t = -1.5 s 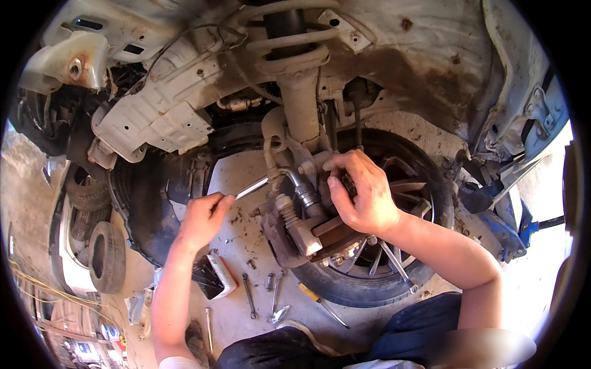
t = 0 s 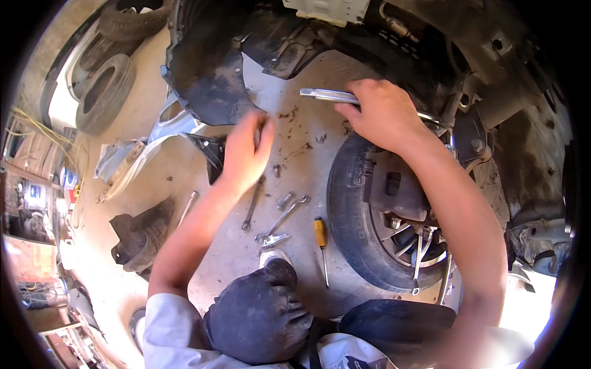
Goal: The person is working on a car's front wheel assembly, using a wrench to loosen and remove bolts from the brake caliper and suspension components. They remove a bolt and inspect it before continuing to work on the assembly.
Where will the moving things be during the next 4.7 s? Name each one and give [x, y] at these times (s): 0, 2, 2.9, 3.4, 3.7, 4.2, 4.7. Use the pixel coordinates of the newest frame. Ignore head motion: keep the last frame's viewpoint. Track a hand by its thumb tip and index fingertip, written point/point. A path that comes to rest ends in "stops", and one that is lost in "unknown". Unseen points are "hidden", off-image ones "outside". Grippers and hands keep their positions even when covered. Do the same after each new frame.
L-shaped chrome socket wrench: [369, 101] [366, 107] [366, 109] [361, 111] [366, 111] [360, 119] [321, 142]
long steel extension bar: [187, 210] [179, 193] [225, 117] [228, 102] [238, 97] [229, 111] [230, 143]
left hand: [273, 131]/[268, 127] [183, 192]/[179, 197] [263, 117]/[234, 116] [267, 109]/[232, 110] [282, 105]/[248, 106] [245, 108]/[214, 115] [232, 132]/[208, 133]
right hand: [343, 105]/[355, 102] [340, 112]/[355, 109] [331, 114]/[348, 109] [327, 117]/[344, 112] [329, 114]/[344, 110] [324, 120]/[339, 119] [384, 272]/[377, 195]

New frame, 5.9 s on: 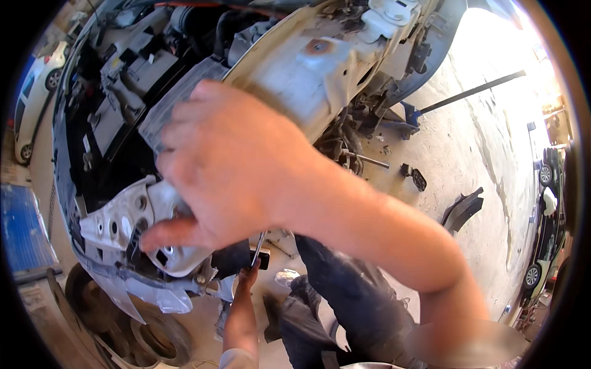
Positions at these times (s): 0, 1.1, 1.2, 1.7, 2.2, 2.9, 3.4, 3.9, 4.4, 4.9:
L-shaped chrome socket wrench: [262, 238] [275, 206] [278, 204] [282, 202] [282, 195] [268, 202] [265, 202] [258, 211] [252, 198] [256, 185]
long steel extension bar: [254, 263] [263, 264] [262, 264] [260, 268] [256, 273] [245, 248] [247, 246] [247, 263] [245, 245] [250, 233]
left hand: [258, 260]/[250, 261] [274, 271]/[270, 276] [272, 272]/[268, 277] [264, 279]/[264, 284] [254, 279]/[258, 283] [244, 244]/[248, 249] [249, 247]/[243, 256] [253, 260]/[247, 272] [251, 242]/[246, 253] [255, 228]/[250, 237]
right hand: [162, 240]/[195, 176] [125, 260]/[131, 219] [126, 249]/[134, 213] [121, 281]/[135, 232] [114, 268]/[128, 222] [117, 237]/[139, 202] [127, 230]/[134, 189] [316, 206]/[318, 185] [313, 159]/[307, 151] [311, 156]/[306, 148]

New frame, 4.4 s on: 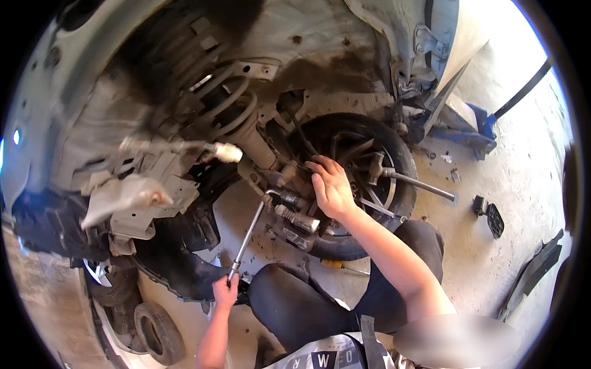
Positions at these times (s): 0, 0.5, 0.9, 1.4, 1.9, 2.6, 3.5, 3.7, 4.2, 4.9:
L-shaped chrome socket wrench: [254, 224] [265, 209] [272, 210] [268, 213] [273, 210] [263, 212] [256, 217] [253, 219] [236, 218] [241, 225]
long steel extension bar: [231, 277] [247, 265] [253, 266] [258, 255] [254, 252] [248, 248] [234, 270] [229, 274] [171, 282] [191, 285]
left hand: [237, 276]/[230, 286] [254, 261]/[248, 270] [258, 259]/[253, 267] [262, 251]/[258, 257] [276, 234]/[273, 232] [253, 246]/[251, 249] [238, 266]/[236, 275] [233, 272]/[230, 280] [187, 276]/[179, 283] [217, 264]/[208, 267]
right hand: [316, 176]/[310, 163] [316, 172]/[312, 160] [289, 205]/[280, 190] [262, 233]/[261, 231] [261, 227]/[262, 222] [253, 225]/[255, 218] [244, 222]/[250, 222] [238, 224]/[248, 224] [225, 243]/[222, 218] [239, 232]/[236, 229]

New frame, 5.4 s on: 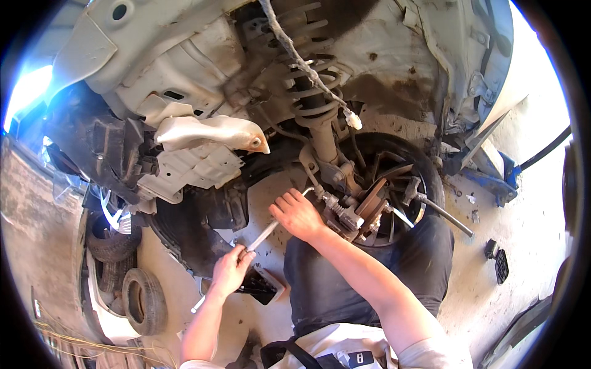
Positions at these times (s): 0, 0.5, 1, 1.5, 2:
L-shaped chrome socket wrench: [284, 215] [271, 226] [320, 317] [332, 269] [338, 277]
long steel extension bar: [227, 275] [259, 292] [259, 338] [272, 339] [280, 340]
left hand: [253, 254]/[246, 255] [268, 283]/[264, 287] [288, 331]/[282, 327] [267, 324]/[267, 330] [277, 310]/[276, 312]
right hand: [278, 215]/[277, 207] [279, 214]/[272, 204] [334, 316]/[333, 307] [376, 273]/[374, 268] [379, 280]/[375, 272]

